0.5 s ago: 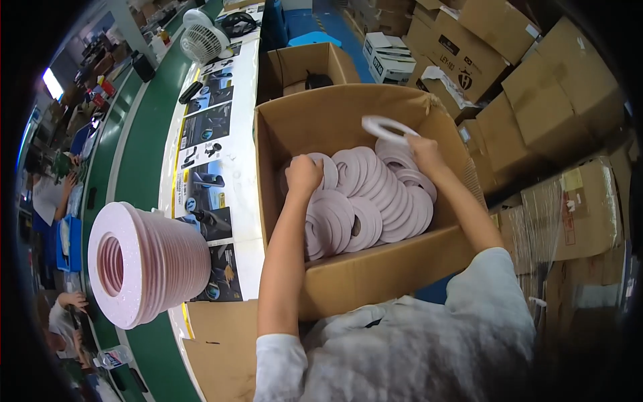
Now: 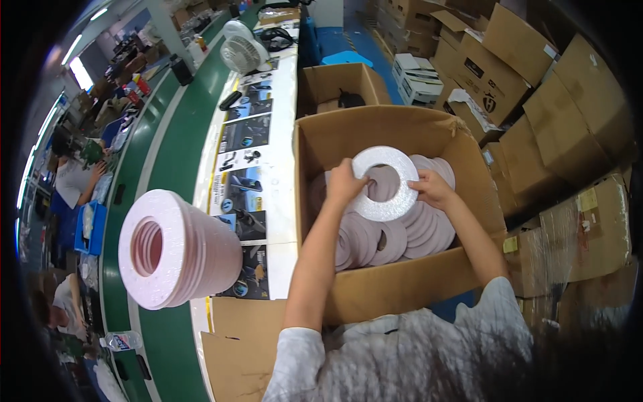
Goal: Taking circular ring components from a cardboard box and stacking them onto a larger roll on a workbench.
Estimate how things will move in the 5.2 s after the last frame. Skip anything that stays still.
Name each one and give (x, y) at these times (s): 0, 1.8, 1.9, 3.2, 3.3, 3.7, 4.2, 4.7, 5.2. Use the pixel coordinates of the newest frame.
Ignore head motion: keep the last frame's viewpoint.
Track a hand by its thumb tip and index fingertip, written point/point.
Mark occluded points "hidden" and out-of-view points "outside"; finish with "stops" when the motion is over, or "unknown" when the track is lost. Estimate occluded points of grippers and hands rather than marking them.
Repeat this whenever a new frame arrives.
pale pink flat ring: (385, 183) (153, 239) (154, 239) (145, 244) stops
pale pink flat ring: hidden hidden hidden hidden hidden hidden (350, 235) (389, 176) (393, 179)
left hand: (369, 178)/(354, 166) (367, 160)/(365, 150) (367, 160)/(365, 151) (336, 209)/(336, 204) (335, 208)/(336, 203) (341, 202)/(337, 199) (349, 194)/(344, 191) (367, 168)/(361, 170) (386, 183)/(381, 193)
right hand: (408, 182)/(404, 178) (170, 205)/(169, 188) (170, 205)/(170, 189) (385, 203)/(373, 190) (381, 221)/(360, 212) (354, 245)/(342, 251) (371, 244)/(363, 241) (394, 172)/(386, 174) (400, 165)/(391, 169)

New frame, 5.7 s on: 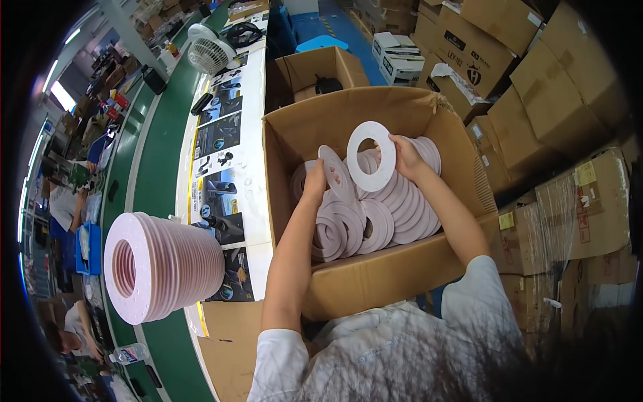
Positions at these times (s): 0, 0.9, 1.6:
pale pink flat ring: (371, 156) (386, 140) (381, 128)
right hand: (389, 134)/(376, 142) (407, 135)/(396, 134) (402, 140)/(398, 131)

